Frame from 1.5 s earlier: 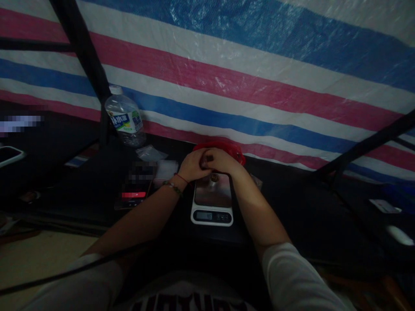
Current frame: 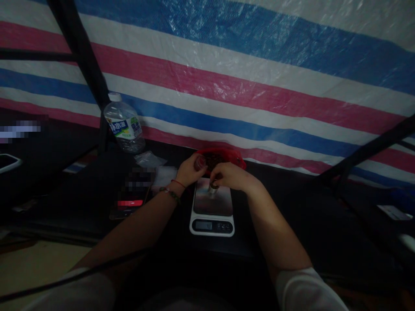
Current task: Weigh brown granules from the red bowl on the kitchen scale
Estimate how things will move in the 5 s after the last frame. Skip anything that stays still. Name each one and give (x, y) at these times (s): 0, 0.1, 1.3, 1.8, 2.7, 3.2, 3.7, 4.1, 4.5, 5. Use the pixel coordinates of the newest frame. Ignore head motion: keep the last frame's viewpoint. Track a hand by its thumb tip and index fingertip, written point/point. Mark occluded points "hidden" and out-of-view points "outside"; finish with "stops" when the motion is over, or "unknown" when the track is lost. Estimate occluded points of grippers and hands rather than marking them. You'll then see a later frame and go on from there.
small clear measuring cup: (213, 189) (213, 189) (213, 189) (213, 189) (213, 189) (216, 162) (208, 163) (213, 165) (206, 188) (210, 187)
small clear zip bag: (199, 162) (199, 163) (200, 163) (205, 169) (198, 163) (199, 164) (200, 167) (198, 166) (192, 161) (204, 164)
left hand: (206, 167)/(204, 157) (206, 167)/(204, 157) (207, 169)/(205, 155) (209, 175)/(213, 161) (206, 167)/(203, 157) (206, 168)/(203, 161) (208, 172)/(206, 165) (206, 170)/(203, 162) (200, 163)/(197, 155) (206, 171)/(205, 155)
right hand: (215, 185)/(210, 186) (215, 186)/(210, 186) (220, 164)/(210, 164) (207, 168)/(204, 174) (221, 193)/(209, 177) (215, 169)/(210, 159) (208, 169)/(204, 160) (216, 169)/(208, 159) (213, 191)/(205, 180) (211, 163)/(209, 164)

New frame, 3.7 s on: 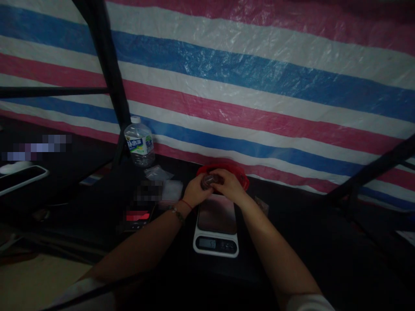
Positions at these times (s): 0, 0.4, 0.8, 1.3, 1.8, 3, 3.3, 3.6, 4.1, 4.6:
small clear measuring cup: (213, 179) (218, 181) (210, 203) (214, 202) stops
small clear zip bag: (206, 182) (204, 181) (198, 177) (209, 179) (211, 181) (211, 181) (213, 182) (214, 182) stops
left hand: (213, 187)/(211, 180) (211, 185)/(208, 178) (206, 179)/(203, 170) (211, 186)/(210, 171) (211, 182)/(212, 175) (206, 176)/(205, 175) (207, 177)/(205, 178) (211, 178)/(209, 178) (216, 174)/(216, 175) (216, 179)/(217, 179)
right hand: (213, 185)/(209, 175) (220, 185)/(213, 175) (218, 207)/(210, 196) (216, 179)/(214, 180) (216, 181)/(214, 178) (218, 176)/(217, 177) (218, 177)/(218, 177) (219, 177)/(219, 177) (221, 176)/(222, 177) (218, 178)/(219, 179)

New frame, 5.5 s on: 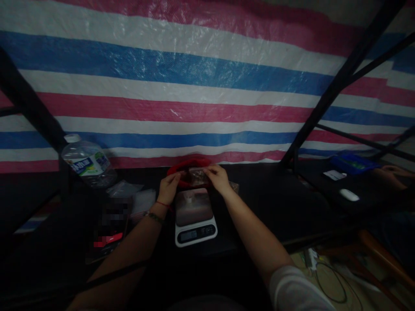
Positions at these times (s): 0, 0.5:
small clear zip bag: (197, 177) (224, 195)
right hand: (205, 170)/(205, 172) (229, 198)/(226, 200)

